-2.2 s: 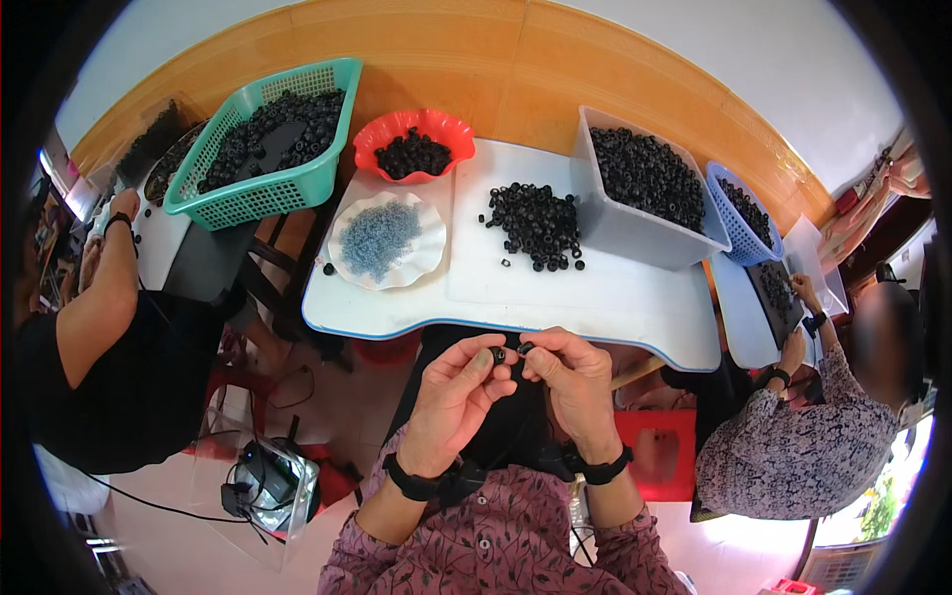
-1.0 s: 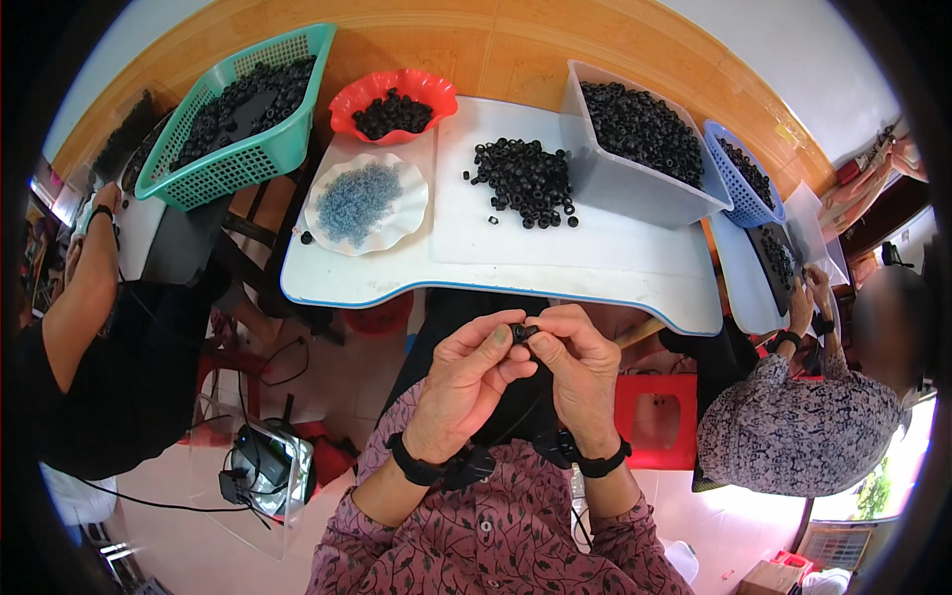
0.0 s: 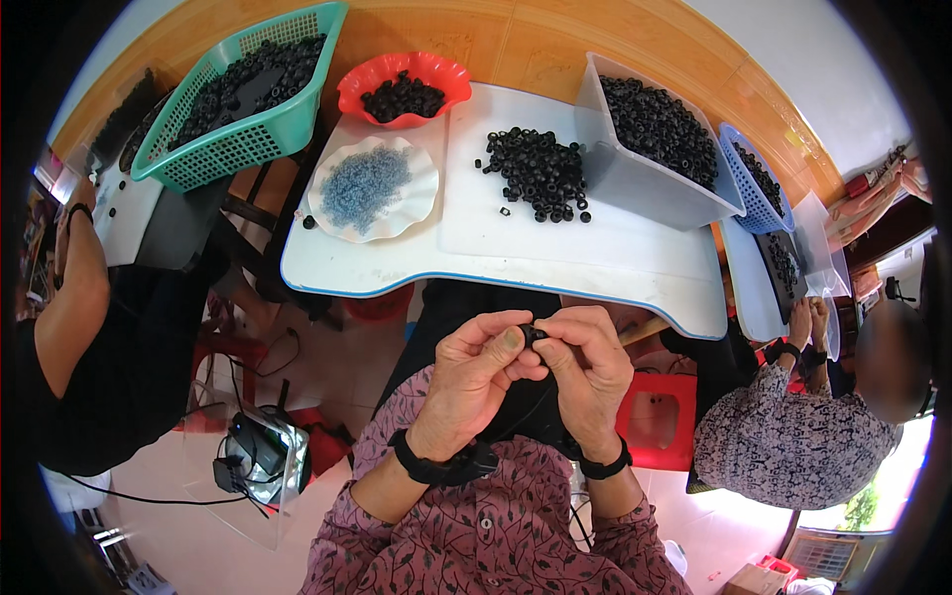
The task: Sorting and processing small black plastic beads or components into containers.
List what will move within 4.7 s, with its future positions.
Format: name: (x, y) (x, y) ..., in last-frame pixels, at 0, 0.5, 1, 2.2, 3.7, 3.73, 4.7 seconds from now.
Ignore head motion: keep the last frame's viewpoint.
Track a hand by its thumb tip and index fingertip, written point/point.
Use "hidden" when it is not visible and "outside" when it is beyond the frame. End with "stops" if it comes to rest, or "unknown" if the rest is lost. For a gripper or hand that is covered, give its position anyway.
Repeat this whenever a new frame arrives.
black plastic cap: (528, 335) (525, 340) (511, 341) (480, 340) (499, 339) stops
small black plastic ring: (540, 335) (537, 341) (525, 344) (488, 342) (510, 340) (510, 339) hidden
left hand: (508, 333)/(523, 315) (504, 339)/(518, 323) (492, 344)/(510, 322) (468, 334)/(483, 314) (480, 339)/(499, 324) (479, 339)/(499, 323) (512, 357)/(508, 327)
right hand: (541, 341)/(546, 324) (535, 346)/(544, 332) (523, 346)/(531, 331) (482, 350)/(491, 333) (505, 353)/(514, 329) (505, 353)/(515, 329) (509, 358)/(513, 337)

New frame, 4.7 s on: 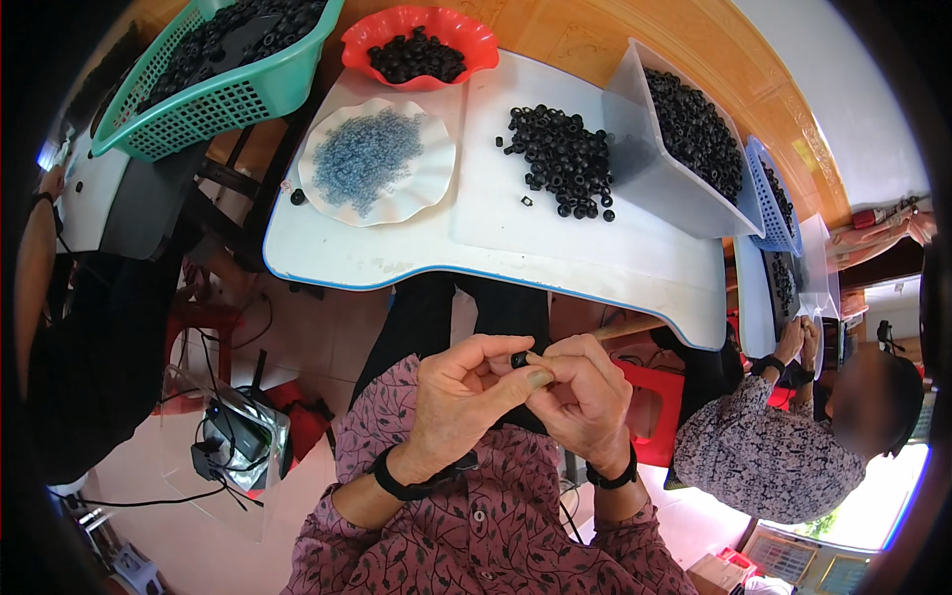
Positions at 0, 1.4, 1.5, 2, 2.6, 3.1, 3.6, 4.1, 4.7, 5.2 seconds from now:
black plastic cap: (519, 358) (507, 342) (503, 338) (486, 307) hidden hidden hidden hidden hidden hidden
small black plastic ring: (527, 201) (527, 201) (527, 201) (527, 201) (527, 201) (527, 201) (527, 201) (515, 219) hidden hidden
left hand: (535, 379)/(531, 343) (509, 343)/(515, 326) (501, 339)/(510, 321) (466, 297)/(501, 286) (430, 39)/(458, 56) (435, 223)/(450, 224) (433, 274)/(445, 271) (440, 289)/(450, 284) (459, 289)/(459, 270) (480, 259)/(482, 251)
right hand: (528, 375)/(538, 358) (474, 334)/(478, 313) (468, 329)/(474, 310) (536, 296)/(497, 280) (512, 316)/(487, 315) (513, 303)/(507, 291) (538, 216)/(539, 201) (522, 223)/(525, 217) (480, 293)/(475, 276) (569, 193)/(569, 181)

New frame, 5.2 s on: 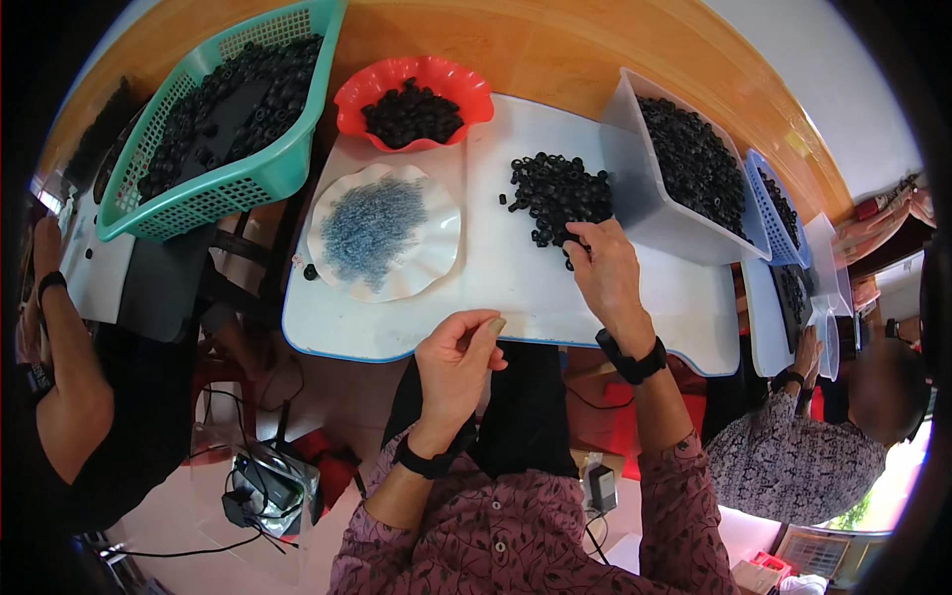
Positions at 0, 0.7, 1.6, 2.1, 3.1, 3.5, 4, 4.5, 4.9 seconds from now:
black plastic cap: hidden (559, 236) (469, 291) (404, 331) (439, 342) (465, 356) (479, 367) (475, 364) (474, 357)
tiny translucent blue insert: hidden hidden hidden hidden (453, 338) hidden hidden hidden (476, 359)
left hand: (496, 324)/(497, 315) (497, 287)/(493, 280) (450, 321)/(452, 301) (392, 336)/(404, 310) (423, 350)/(439, 323) (456, 363)/(463, 337) (475, 374)/(486, 351) (459, 367)/(477, 348) (462, 364)/(477, 346)
right hand: (576, 244)/(575, 231) (564, 239)/(565, 230) (474, 302)/(465, 296) (419, 263)/(426, 261) (476, 337)/(480, 335) (490, 351)/(496, 350) (494, 364)/(504, 358) (492, 361)/(494, 359) (495, 354)/(497, 352)

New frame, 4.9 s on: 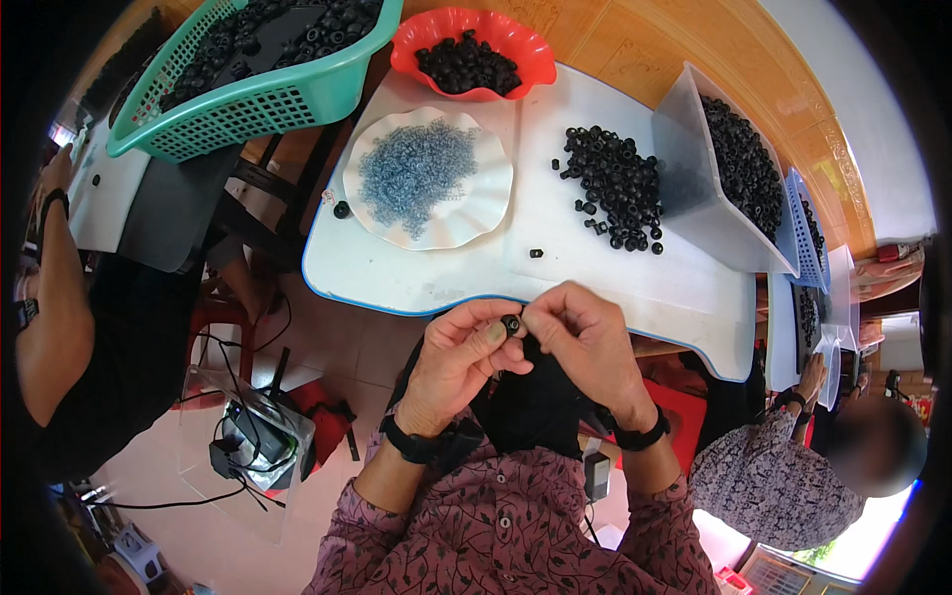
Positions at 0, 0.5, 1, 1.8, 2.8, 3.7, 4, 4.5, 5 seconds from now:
small black plastic ring: (535, 253) (535, 255) (544, 280) (548, 317) (531, 336) stops
black plastic cap: (510, 323) (494, 324) (497, 319) (514, 325) (517, 333) stops
left hand: (497, 328)/(514, 311) (479, 327)/(495, 302) (482, 318)/(500, 297) (497, 328)/(515, 305) (498, 336)/(514, 309) (507, 342)/(524, 317) (505, 338)/(520, 314) (502, 337)/(520, 314) (502, 340)/(517, 321)
right hand: (532, 322)/(534, 320) (547, 266)/(542, 249) (548, 287)/(543, 269) (551, 327)/(548, 306) (532, 346)/(536, 326) stops

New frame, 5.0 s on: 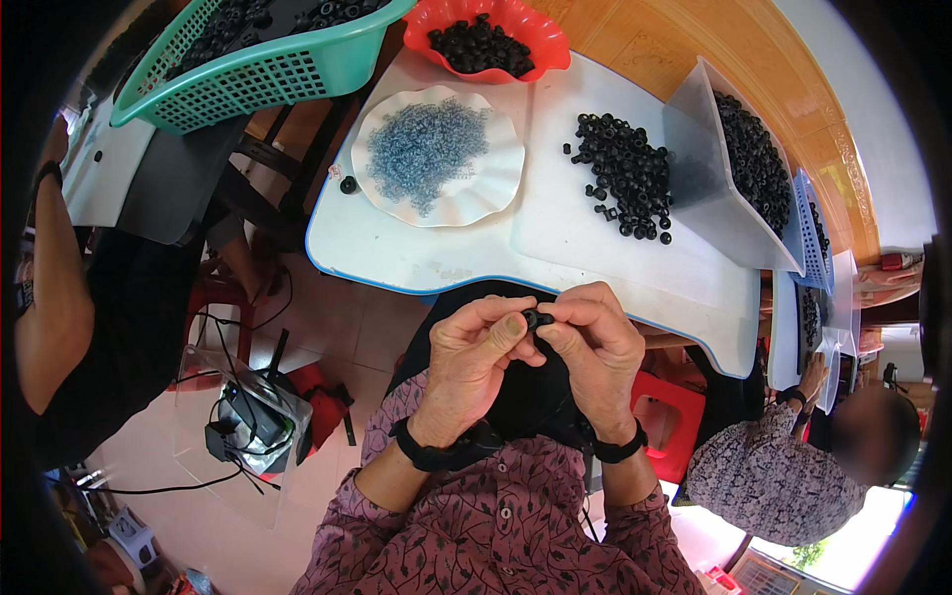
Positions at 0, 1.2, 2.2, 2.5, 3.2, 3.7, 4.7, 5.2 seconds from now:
black plastic cap: (531, 318) (537, 317) (527, 330) (540, 339) (532, 343) (533, 340) (536, 332) (529, 329)
left hand: (512, 320)/(527, 301) (523, 331)/(527, 308) (501, 325)/(537, 311) (522, 336)/(549, 321) (503, 333)/(535, 309) (524, 356)/(546, 329) (519, 327)/(544, 316) (523, 326)/(539, 317)
right hand: (544, 328)/(549, 309) (540, 348)/(549, 317) (539, 336)/(516, 293) (508, 361)/(520, 293) (536, 363)/(537, 325) (543, 364)/(542, 348) (514, 383)/(555, 306) (485, 350)/(532, 299)

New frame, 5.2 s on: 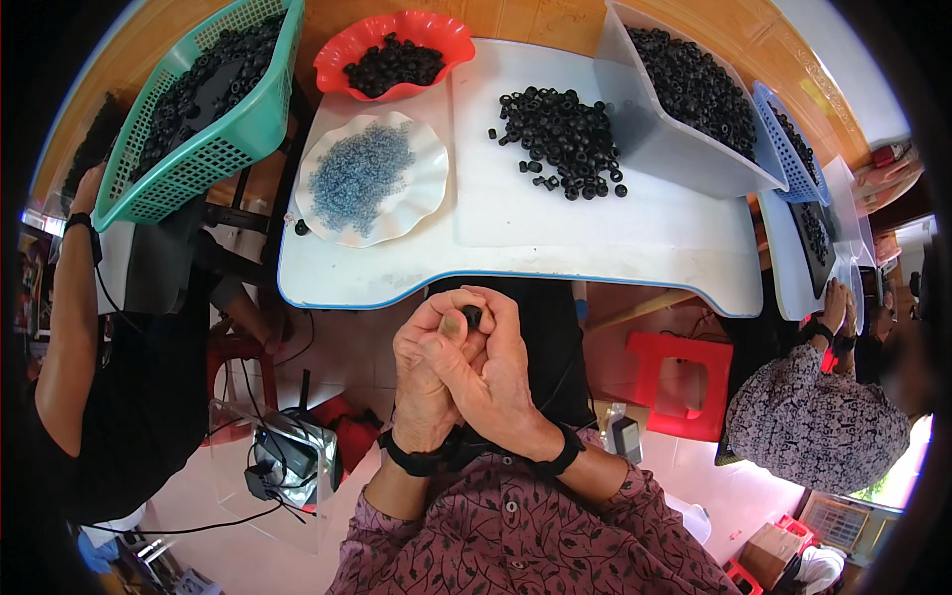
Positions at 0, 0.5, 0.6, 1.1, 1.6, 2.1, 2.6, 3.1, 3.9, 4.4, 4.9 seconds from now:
small black plastic ring: hidden hidden hidden hidden (534, 336) (543, 334) (540, 355) (542, 362) (622, 325) (668, 311) hidden
black plastic cap: (470, 317) (461, 310) (464, 311) (492, 325) (520, 339) (515, 343) (528, 360) (532, 368) (495, 363) (496, 351) (482, 368)
left hand: (455, 315)/(479, 303) (439, 309)/(461, 305) (443, 308)/(467, 301) (464, 324)/(492, 319) (497, 338)/(518, 316) (494, 342)/(518, 319) (508, 358)/(529, 339) (516, 361)/(540, 347) (483, 358)/(500, 340) (483, 349)/(499, 331) (464, 363)/(485, 342)
right hand: (430, 346)/(474, 288) (429, 339)/(460, 291) (441, 338)/(469, 278) (491, 345)/(490, 321) (539, 342)/(535, 324) (553, 343)/(543, 325) (550, 357)/(544, 342) (550, 366)/(547, 350) (625, 332)/(624, 319) (669, 320)/(670, 307) unknown

